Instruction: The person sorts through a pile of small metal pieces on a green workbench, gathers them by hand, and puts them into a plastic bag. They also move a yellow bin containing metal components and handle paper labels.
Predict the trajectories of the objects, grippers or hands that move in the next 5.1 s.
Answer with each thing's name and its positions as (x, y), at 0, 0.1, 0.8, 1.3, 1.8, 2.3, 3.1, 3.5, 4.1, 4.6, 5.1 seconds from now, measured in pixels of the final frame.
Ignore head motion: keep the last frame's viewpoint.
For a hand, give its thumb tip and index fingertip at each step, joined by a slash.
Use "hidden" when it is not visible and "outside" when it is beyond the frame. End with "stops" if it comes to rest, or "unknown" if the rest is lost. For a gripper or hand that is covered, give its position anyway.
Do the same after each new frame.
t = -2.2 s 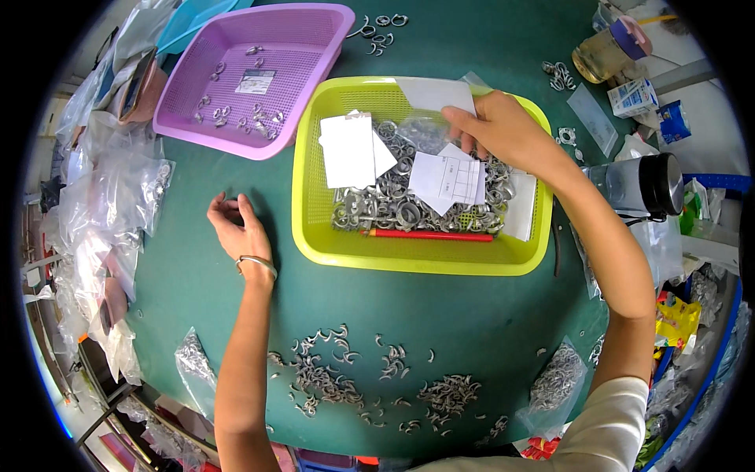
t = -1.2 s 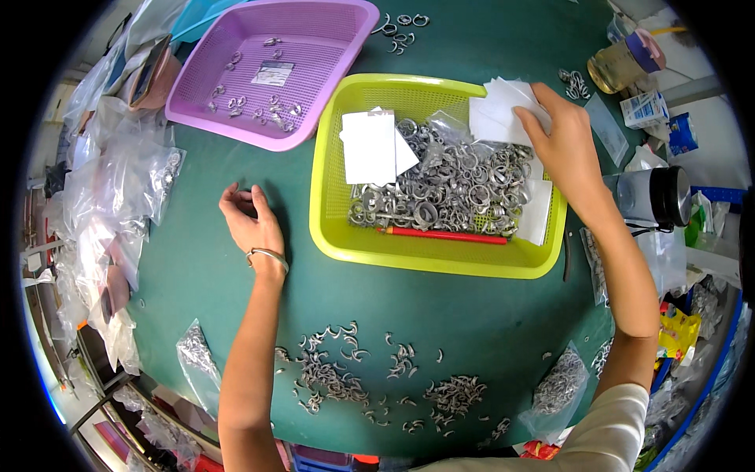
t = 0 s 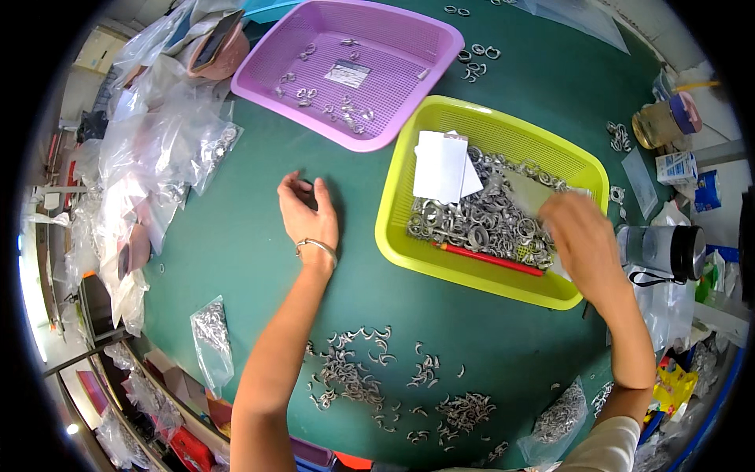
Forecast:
paper slips with a small clear plastic bag: (537, 198) (517, 223) (531, 252) stops
folded white paper card: (441, 166) (441, 166) (441, 166) (441, 166) (441, 166) (441, 166) (441, 166) (442, 159) (477, 134) (468, 163) (519, 169)
right hand: (549, 232)/(547, 211) (533, 255)/(525, 211) (543, 204)/(537, 182) (482, 227)/(452, 174) (526, 190)/(513, 175) (516, 186)/(522, 180) (536, 183)/(539, 172) (480, 224)/(448, 183) (497, 180)/(491, 154) (493, 207)/(470, 178) (544, 205)/(543, 185)

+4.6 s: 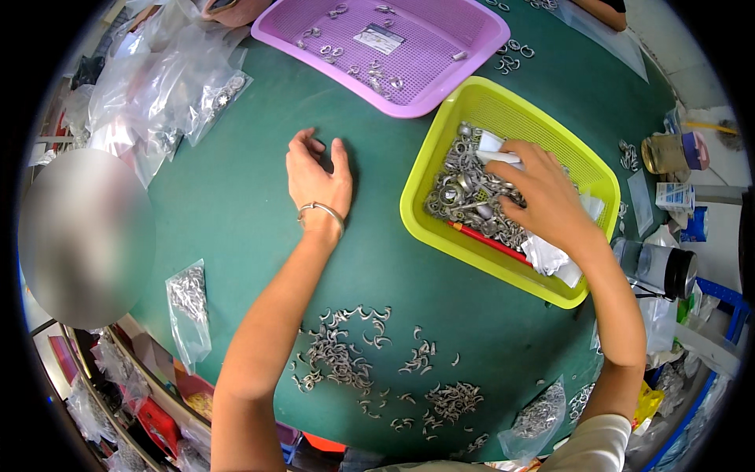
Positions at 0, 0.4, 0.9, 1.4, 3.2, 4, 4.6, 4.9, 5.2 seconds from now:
paper slips with a small clear plastic bag: (547, 250) (547, 250) (547, 250) (547, 250) (507, 202) (478, 200) stops
folded white paper card: (497, 151) (546, 167) (553, 187) (524, 158) (477, 161) (471, 141) stops
small silver metal ring: hidden hidden hidden hidden hidden (508, 14) (507, 19) (541, 26) (547, 28)
right hand: (509, 199)/(492, 166) (560, 206)/(563, 186) (568, 226)/(567, 213) (520, 229)/(526, 172) (483, 220)/(498, 170) (513, 28)/(514, 17) (512, 22)/(512, 20) (539, 19)/(535, 26) (548, 24)/(547, 33)

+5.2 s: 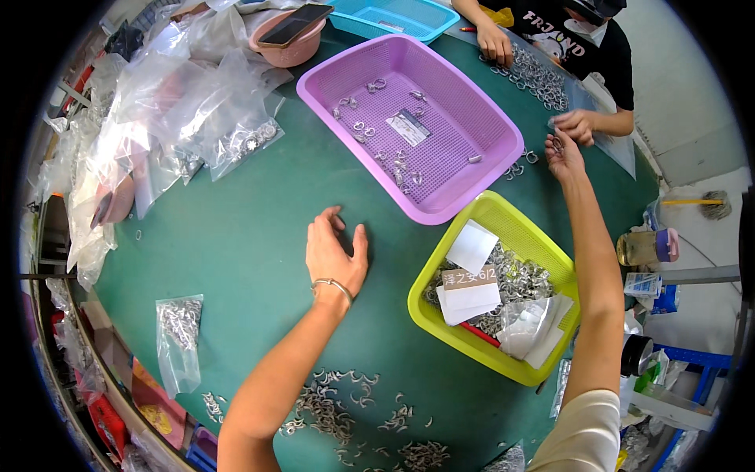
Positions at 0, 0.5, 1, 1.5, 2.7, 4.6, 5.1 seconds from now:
left hand: (360, 228)/(339, 211) (360, 230)/(338, 211) (356, 233)/(338, 212) (357, 236)/(340, 216) (363, 232)/(344, 212) outside (115, 458)/(110, 454)
right hand: (555, 125)/(553, 133) (573, 147)/(569, 145) (556, 125)/(556, 122) (534, 102)/(523, 83) (596, 168)/(590, 164) outside (215, 426)/(215, 414)

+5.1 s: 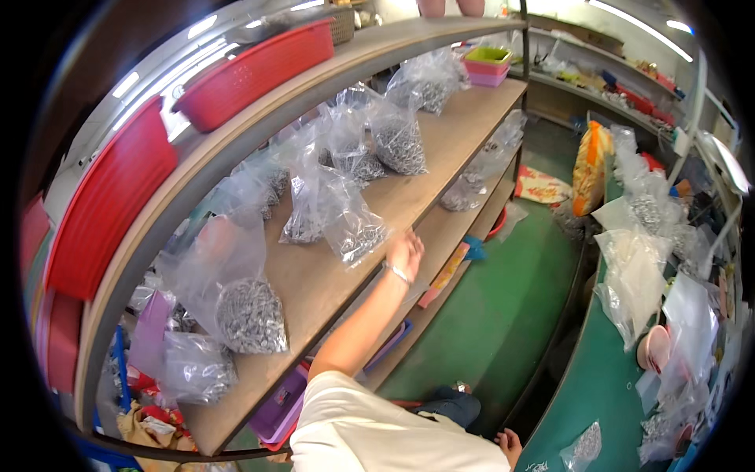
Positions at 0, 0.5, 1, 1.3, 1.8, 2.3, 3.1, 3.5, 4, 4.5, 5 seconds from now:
left hand: (412, 246)/(409, 230) (368, 95)/(376, 100) (467, 148)/(466, 138) (595, 450)/(603, 453) outside outside outside outside outside outside outside
right hand: (499, 440)/(501, 435) (501, 420)/(502, 418) (503, 442)/(505, 440) outside unknown

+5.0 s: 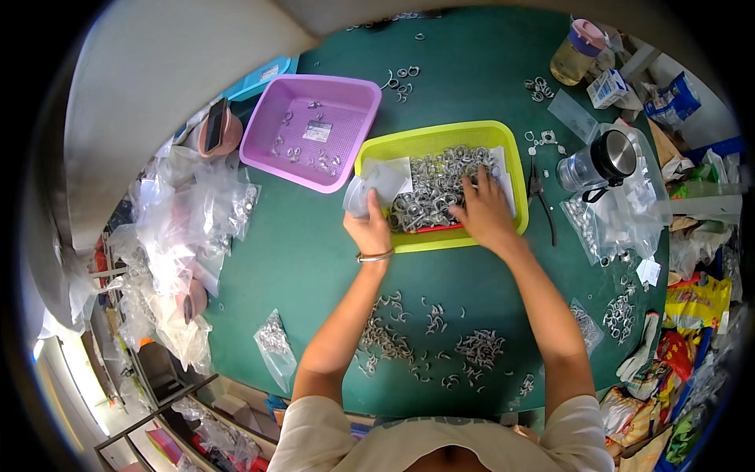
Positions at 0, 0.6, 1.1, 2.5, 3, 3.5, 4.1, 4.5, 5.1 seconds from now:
paper slips with a small clear plastic bag: (373, 186) (370, 190) (374, 190) (363, 192) (363, 192) (363, 194) (360, 196) (356, 199) (356, 200)
left hand: (371, 190)/(368, 187) (369, 192)/(366, 189) (372, 191)/(368, 185) (361, 196)/(361, 189) (360, 196)/(360, 192) (362, 196)/(360, 189) (359, 198)/(359, 193) (355, 201)/(352, 193) (355, 202)/(353, 196)
right hand: (453, 203)/(463, 177) (486, 191)/(482, 183) (486, 167)/(484, 166) (449, 202)/(439, 179) (455, 206)/(441, 194) (486, 185)/(475, 175) (472, 178)/(463, 162) (447, 215)/(445, 200) (453, 203)/(442, 192)

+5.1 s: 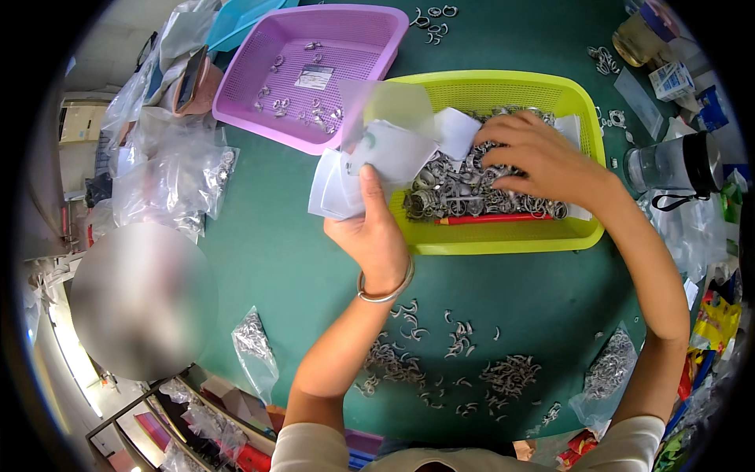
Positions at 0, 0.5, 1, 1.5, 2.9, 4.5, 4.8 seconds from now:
paper slips with a small clear plastic bag: (368, 163) (365, 164) (351, 174) stops
folded white paper card: (455, 132) (468, 132) (515, 99) (501, 108) (548, 101) (554, 116) (554, 116)
left hand: (367, 166)/(363, 158) (358, 172)/(355, 159) (344, 184)/(340, 166) (348, 178)/(344, 160) (351, 176)/(346, 160) (345, 182)/(332, 162) (347, 182)/(335, 161)
right hand: (503, 184)/(492, 166) (501, 173)/(485, 145) (513, 179)/(490, 157) (466, 181)/(447, 161) (502, 143)/(505, 137) (475, 210)/(451, 196) (511, 164)/(499, 150)

